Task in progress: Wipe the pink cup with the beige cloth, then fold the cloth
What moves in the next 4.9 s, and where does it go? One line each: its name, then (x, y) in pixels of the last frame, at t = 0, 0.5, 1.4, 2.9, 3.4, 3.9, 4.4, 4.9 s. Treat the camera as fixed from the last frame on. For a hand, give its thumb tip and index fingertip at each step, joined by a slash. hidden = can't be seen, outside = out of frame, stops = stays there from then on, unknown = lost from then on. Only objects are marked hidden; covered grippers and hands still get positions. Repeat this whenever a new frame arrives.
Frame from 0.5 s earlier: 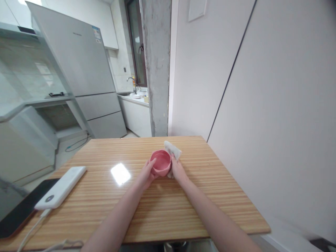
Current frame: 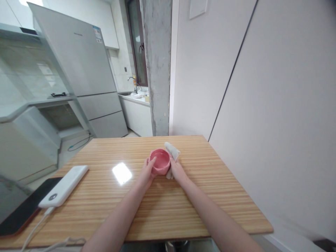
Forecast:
pink cup: (160, 162) (158, 160) (160, 161) (162, 165) (161, 166) (151, 157) (185, 150) (207, 151)
beige cloth: (172, 155) (171, 156) (173, 155) (173, 161) (172, 158) (161, 175) (163, 172) (162, 171)
left hand: (157, 157)/(156, 155) (156, 156)/(155, 153) (154, 156)/(158, 154) (157, 158)/(159, 156) (154, 158)/(158, 157) (146, 154)/(148, 150) (166, 174)/(166, 169) (162, 187)/(167, 179)
right hand: (169, 154)/(165, 153) (168, 155)/(165, 153) (172, 153)/(167, 153) (171, 155)/(167, 156) (171, 153)/(168, 154) (169, 158)/(171, 160) (191, 148)/(190, 142) (216, 150)/(215, 147)

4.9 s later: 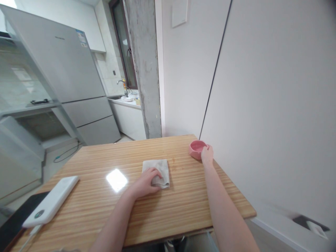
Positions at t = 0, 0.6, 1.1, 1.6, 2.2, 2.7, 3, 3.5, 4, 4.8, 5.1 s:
beige cloth: (156, 173) (158, 177) (150, 176) (154, 166) (156, 165) (156, 165) (157, 166) (155, 166) (153, 167) (178, 180) (207, 179)
left hand: (158, 188)/(162, 180) (161, 177)/(159, 178) (136, 156)/(141, 155) (127, 160)/(127, 160) (134, 163)/(134, 164) (134, 166)/(133, 168) (134, 166)/(133, 171) (133, 168)/(131, 166) (161, 170)/(165, 164) (153, 163)/(153, 169) (160, 170)/(158, 176)
right hand: (206, 147)/(206, 144) (206, 150)/(204, 148) (163, 169)/(168, 164) (174, 155)/(177, 149) (174, 163)/(173, 154) (176, 164)/(179, 163) (180, 165)/(179, 166) (173, 164)/(176, 160) unknown

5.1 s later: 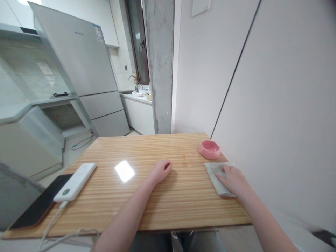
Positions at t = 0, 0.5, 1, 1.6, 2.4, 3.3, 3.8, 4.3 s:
pink cup: (209, 149) (209, 149) (209, 149) (210, 147) (155, 150) (114, 157) stops
beige cloth: (220, 178) (231, 180) (231, 180) (231, 180) (231, 180) (231, 180) (198, 177) (107, 189)
left hand: (171, 165)/(169, 171) (172, 171)/(172, 168) (170, 169)/(171, 168) (171, 167)/(169, 171) (158, 158)/(157, 157) (123, 158)/(118, 157) (155, 161)/(158, 156) (129, 182)/(126, 174)
right hand: (218, 174)/(223, 172) (170, 167)/(161, 162) (169, 165)/(162, 163) (206, 151)/(205, 150) (171, 159)/(168, 149) (182, 153)/(181, 148) (202, 178)/(202, 171) (176, 167)/(174, 161)

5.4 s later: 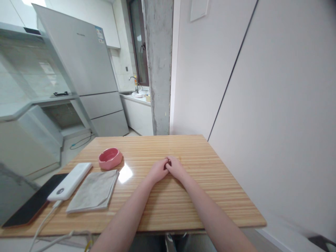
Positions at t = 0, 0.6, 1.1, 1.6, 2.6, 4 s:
pink cup: (110, 158) (109, 157) (164, 157) (167, 162) (168, 163) hidden
beige cloth: (94, 190) (94, 190) (94, 190) (94, 190) hidden (170, 153)
left hand: (169, 168)/(172, 165) (121, 158)/(118, 156) (167, 167)/(169, 163) (170, 172)/(172, 171) unknown
right hand: (167, 164)/(164, 162) (173, 156)/(169, 153) (174, 152)/(172, 147) (174, 156)/(170, 152) (177, 149)/(176, 146) (167, 164)/(164, 163)

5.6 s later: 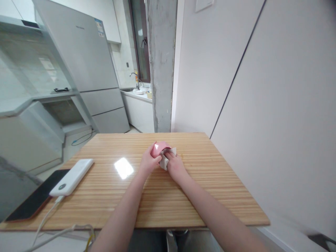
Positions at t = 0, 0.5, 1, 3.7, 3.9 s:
left hand: (159, 157)/(156, 142) (161, 152)/(155, 141) (160, 152)/(154, 142) (165, 151)/(155, 143) (162, 150)/(155, 144)

